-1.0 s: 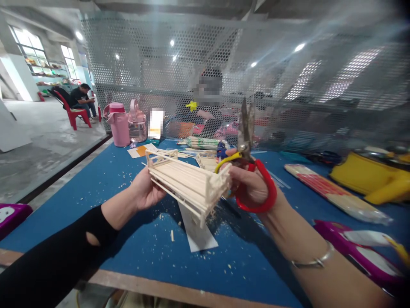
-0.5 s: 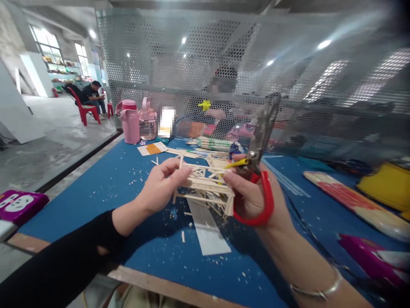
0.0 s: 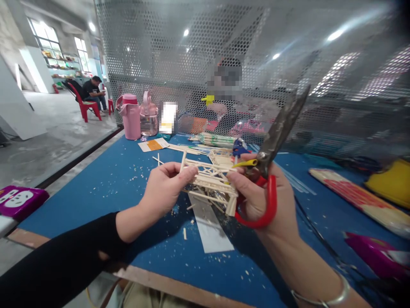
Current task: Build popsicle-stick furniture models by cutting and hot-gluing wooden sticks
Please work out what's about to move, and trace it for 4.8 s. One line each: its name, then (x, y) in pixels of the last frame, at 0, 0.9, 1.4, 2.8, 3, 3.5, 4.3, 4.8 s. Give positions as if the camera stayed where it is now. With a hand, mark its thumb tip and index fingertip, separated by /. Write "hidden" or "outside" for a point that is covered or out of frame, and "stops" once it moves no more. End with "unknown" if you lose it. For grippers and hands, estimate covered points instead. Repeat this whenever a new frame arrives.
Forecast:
wooden stick furniture model: (208, 184) (207, 175) (185, 157) (175, 153) (173, 153) (174, 154) (185, 163) (185, 167)
scissors with red and yellow handles: (263, 164) (273, 161) (294, 232) (298, 234) stops
strip of sandpaper: (211, 225) (211, 225) (211, 225) (206, 178) (207, 177) (198, 229) (236, 158) (235, 171)
left hand: (197, 168)/(194, 176) (195, 170)/(200, 163) (175, 149)/(177, 144) (167, 146)/(170, 143) (165, 144)/(168, 141) (165, 145)/(169, 143) (176, 176)/(174, 166) (244, 175)/(241, 192)
right hand: (227, 171)/(240, 157) (240, 164)/(249, 154) (298, 235)/(295, 236) (225, 185)/(220, 177) (227, 183)/(221, 183) (233, 227)/(213, 225) (246, 169)/(240, 165) (244, 179)/(238, 178)

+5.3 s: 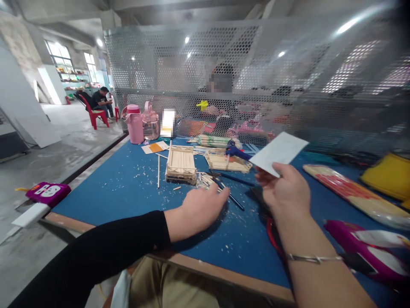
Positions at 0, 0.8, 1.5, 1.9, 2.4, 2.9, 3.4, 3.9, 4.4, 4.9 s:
wooden stick furniture model: (181, 165) (184, 165) (185, 165) (186, 165) (184, 165) (191, 163) (180, 163) (176, 166) stops
strip of sandpaper: (279, 154) (250, 179) (234, 183) (233, 184) (216, 174) (228, 160) (198, 167) (191, 167) (194, 169) (197, 165)
left hand: (221, 205)/(223, 200) (194, 175)/(193, 175) (187, 175)/(188, 174) (184, 173)/(185, 160) (179, 170)/(177, 171) (186, 172)/(189, 161) (185, 173)/(190, 167) (187, 175)/(191, 170) (188, 181)/(192, 181) (186, 177)/(193, 177)
right hand: (268, 162)/(271, 162) (238, 177)/(233, 158) (221, 181)/(217, 165) (218, 181)/(216, 168) (204, 180)/(206, 169) (202, 167)/(213, 151) (195, 178)/(201, 171) (192, 181)/(186, 163) (196, 181)/(190, 168) (197, 180)/(188, 167)

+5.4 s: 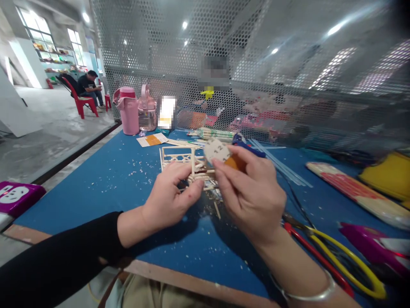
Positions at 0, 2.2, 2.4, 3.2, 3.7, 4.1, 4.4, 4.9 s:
wooden stick furniture model: (186, 167) (194, 159) (196, 160) (190, 157) stops
scissors with red and yellow handles: (291, 222) hidden (265, 194) (220, 184) (221, 186) (221, 185) (224, 186) (224, 190)
strip of sandpaper: (222, 157) (206, 210) stops
left hand: (202, 181)/(209, 179) (187, 165)/(196, 162) (188, 166)/(197, 161) (189, 166)/(196, 160) (184, 162)/(192, 153) stops

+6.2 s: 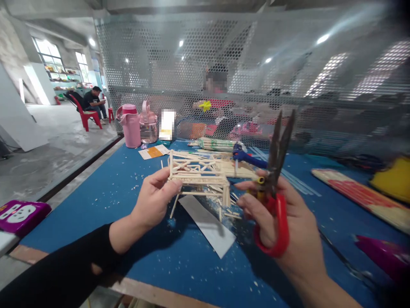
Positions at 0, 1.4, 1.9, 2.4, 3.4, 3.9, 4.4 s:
wooden stick furniture model: (197, 178) (183, 179) (182, 179) (183, 177) (188, 178) (191, 177) (191, 173)
scissors with red and yellow handles: (272, 181) (232, 194) (228, 194) (226, 196) (228, 179) (231, 171) (239, 168)
left hand: (184, 178)/(193, 170) (194, 182)/(193, 167) (193, 180)/(192, 166) (198, 185)/(198, 174) (195, 187)/(198, 182) (173, 174)/(163, 165) (193, 176)/(192, 179)
right hand: (240, 193)/(250, 172) (247, 202)/(237, 179) (242, 203)/(231, 181) (239, 206)/(224, 185) (211, 186)/(219, 172) (211, 180)/(220, 160) (218, 178)/(230, 161)

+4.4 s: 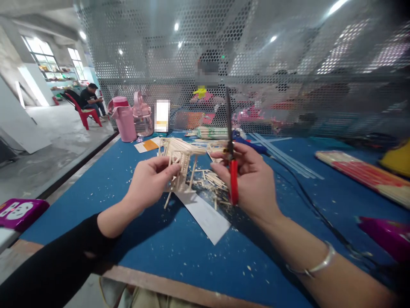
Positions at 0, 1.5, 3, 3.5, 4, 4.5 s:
wooden stick furniture model: (183, 163) (180, 166) (183, 172) stops
scissors with red and yellow handles: (231, 154) (215, 171) (209, 172) (211, 175) (212, 174) (209, 173)
left hand: (184, 165)/(184, 169) (183, 171)/(183, 160) (187, 178)/(183, 169) (191, 183)/(186, 174) (190, 182)/(186, 172) (191, 182)/(184, 169)
right hand: (209, 165)/(222, 147) (222, 176)/(207, 162) (214, 171)/(207, 159) (217, 174)/(208, 165) (217, 172)/(207, 165) (215, 172)/(205, 162)

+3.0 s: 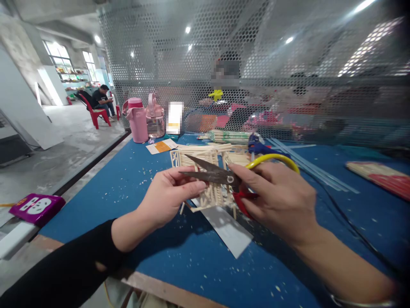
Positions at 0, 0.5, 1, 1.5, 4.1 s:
wooden stick furniture model: (205, 178) (206, 181) (206, 181) (205, 180) (223, 173)
scissors with red and yellow handles: (231, 179) (234, 183) (235, 182) (231, 180) (265, 191)
left hand: (211, 185)/(205, 174) (216, 191)/(208, 180) (214, 190)/(209, 178) (214, 189)/(205, 175) (215, 193)/(218, 173)
right hand: (237, 178)/(229, 165) (240, 182)/(231, 171) (240, 180)/(229, 172) (238, 180)/(227, 168) (248, 158)/(237, 160)

